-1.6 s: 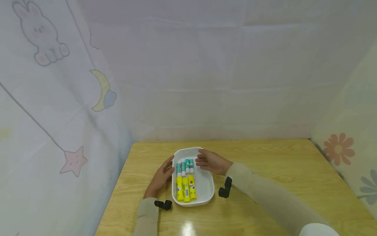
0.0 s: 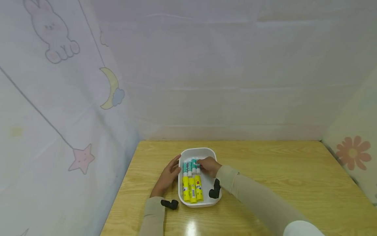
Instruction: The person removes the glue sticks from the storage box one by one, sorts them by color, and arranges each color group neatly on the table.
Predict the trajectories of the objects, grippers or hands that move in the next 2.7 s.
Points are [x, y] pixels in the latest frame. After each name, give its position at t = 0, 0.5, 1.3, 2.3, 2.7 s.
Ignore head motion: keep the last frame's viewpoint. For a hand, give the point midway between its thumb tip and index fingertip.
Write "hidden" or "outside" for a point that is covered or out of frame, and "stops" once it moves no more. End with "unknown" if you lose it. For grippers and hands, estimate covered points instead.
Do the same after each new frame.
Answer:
green and white glue stick: [198, 166] [198, 166] [198, 165] [195, 156] [209, 146]
right hand: [192, 163] [192, 165] [193, 164] [191, 157] [204, 145]

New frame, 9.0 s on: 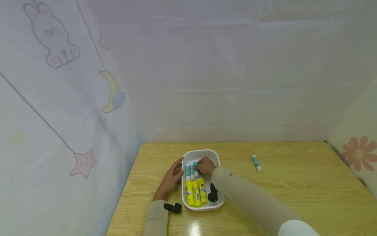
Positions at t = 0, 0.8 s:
green and white glue stick: [196, 169] [227, 139]
right hand: [191, 166] [224, 138]

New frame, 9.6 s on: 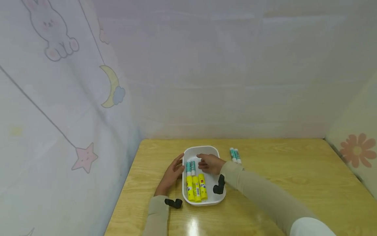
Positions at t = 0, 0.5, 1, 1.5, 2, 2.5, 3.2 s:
green and white glue stick: [193, 168] [193, 168] [193, 168] [193, 168] [193, 168] [193, 168] [198, 154]
right hand: [194, 158] [190, 162] [190, 164] [189, 163] [188, 163] [189, 162] [193, 149]

